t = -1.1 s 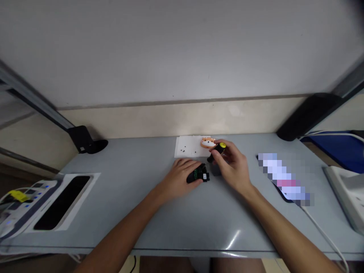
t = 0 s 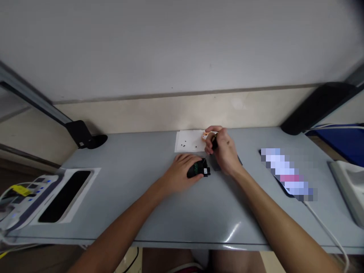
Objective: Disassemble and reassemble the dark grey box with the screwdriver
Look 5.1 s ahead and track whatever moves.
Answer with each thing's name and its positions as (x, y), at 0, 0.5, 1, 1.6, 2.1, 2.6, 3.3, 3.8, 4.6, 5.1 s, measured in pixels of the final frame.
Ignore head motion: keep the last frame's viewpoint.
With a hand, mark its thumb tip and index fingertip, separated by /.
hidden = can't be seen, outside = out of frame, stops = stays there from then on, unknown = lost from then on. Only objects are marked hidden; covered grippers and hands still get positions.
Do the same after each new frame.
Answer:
left hand: (200, 173)/(203, 163) (200, 174)/(200, 169) stops
right hand: (219, 125)/(206, 134) (209, 132)/(210, 143) (210, 131)/(214, 142) (210, 131)/(217, 143) (214, 133)/(216, 141) (216, 127)/(206, 136) (214, 130)/(205, 137) (222, 124)/(204, 139) (205, 133)/(208, 140) (215, 125)/(208, 136)

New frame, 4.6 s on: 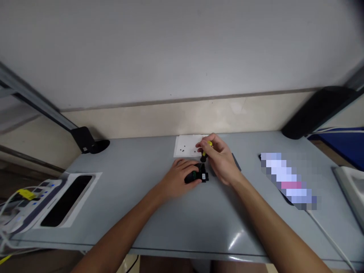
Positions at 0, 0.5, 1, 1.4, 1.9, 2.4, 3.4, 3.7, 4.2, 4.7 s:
black and yellow screwdriver: (205, 154) (208, 152) (208, 150) (210, 152) (212, 151) (218, 146) (206, 152) (211, 155) (208, 156) (206, 153)
right hand: (200, 139)/(205, 146) (210, 131)/(205, 141) (213, 131)/(202, 139) (216, 132)/(209, 139) (211, 134)/(209, 142) (209, 141)/(214, 151) (208, 137)/(207, 142) (208, 136)/(215, 145) (202, 141)/(207, 148) (206, 136)/(203, 146)

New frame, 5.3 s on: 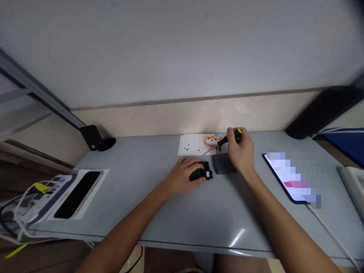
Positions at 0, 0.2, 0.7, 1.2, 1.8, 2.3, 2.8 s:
black and yellow screwdriver: (224, 141) (220, 139) (217, 142) (215, 142) (214, 143) (215, 142) (209, 143)
left hand: (204, 177)/(204, 170) (201, 171)/(203, 164) (191, 159)/(196, 156) (189, 157)/(191, 154) (190, 155)/(191, 157) (190, 157)/(192, 158) (189, 156)/(193, 153)
right hand: (228, 128)/(227, 136) (224, 130)/(223, 136) (219, 132)/(219, 138) (222, 127)/(221, 138) (222, 126)/(220, 138) (220, 128)/(219, 134) (212, 134)/(212, 131)

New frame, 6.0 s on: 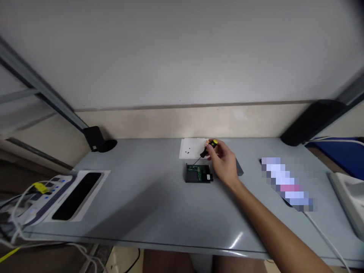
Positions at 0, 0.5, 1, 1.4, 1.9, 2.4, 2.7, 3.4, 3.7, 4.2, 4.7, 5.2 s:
black and yellow screwdriver: (205, 152) (204, 151) (206, 152) (206, 152) (200, 153) (199, 149) (199, 149) (198, 152) (200, 154) (197, 154) (199, 154) (203, 155)
right hand: (206, 144)/(206, 143) (206, 144)/(207, 143) (207, 144)/(207, 142) (207, 144)/(207, 143) (199, 149)/(199, 143) (191, 143)/(195, 141) (202, 134)/(193, 132) (201, 137)/(198, 141) (196, 139)/(202, 146) (195, 141)/(197, 146) (203, 136)/(195, 140) (204, 136)/(202, 144)

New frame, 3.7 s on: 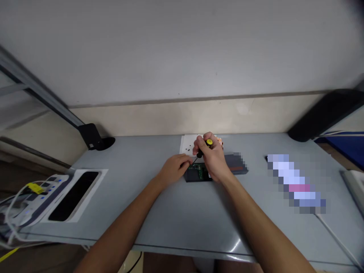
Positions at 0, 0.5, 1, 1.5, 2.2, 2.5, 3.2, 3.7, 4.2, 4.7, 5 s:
black and yellow screwdriver: (201, 152) (198, 151) (201, 151) (204, 153) (207, 151) (199, 149) (202, 149) (204, 148) (206, 150) (204, 146) (215, 143)
right hand: (197, 136)/(204, 143) (196, 138)/(199, 143) (205, 132)/(196, 137) (206, 132)/(204, 141) (214, 128)/(211, 140) (204, 133)/(200, 137) (206, 132)/(206, 137) (210, 129)/(199, 133) (207, 128)/(205, 141) (195, 139)/(198, 140) (203, 142)/(199, 136)

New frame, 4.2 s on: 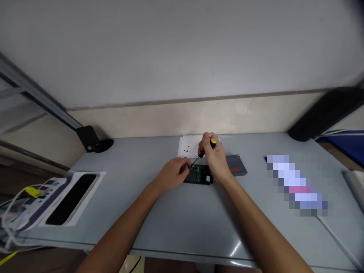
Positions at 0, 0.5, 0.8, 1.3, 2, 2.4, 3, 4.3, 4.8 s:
black and yellow screwdriver: (204, 152) (202, 148) (212, 145) (239, 169) (215, 179) (231, 140) (206, 148) (214, 153) (215, 153)
dark grey box base with circuit board: (198, 174) (197, 175) (197, 173) (199, 173) (205, 180) (208, 185) hidden (201, 174) (200, 174)
dark grey vented box cover: (234, 165) (234, 165) (234, 165) (227, 168) (205, 175) (207, 175) (202, 170) (201, 166) (201, 166)
left hand: (185, 168)/(190, 169) (185, 167)/(191, 169) (190, 167)/(192, 167) (188, 186)/(194, 164) (197, 190)/(201, 161) (202, 193)/(202, 167) (192, 165)/(194, 172) (194, 168)/(193, 161) (189, 161)/(194, 163)
right hand: (204, 129)/(202, 142) (192, 140)/(196, 141) (200, 144)/(196, 138) (234, 175)/(224, 165) (213, 185)/(203, 173) (235, 126)/(225, 136) (210, 147)/(206, 145) (222, 139)/(214, 148) (222, 140)/(215, 148)

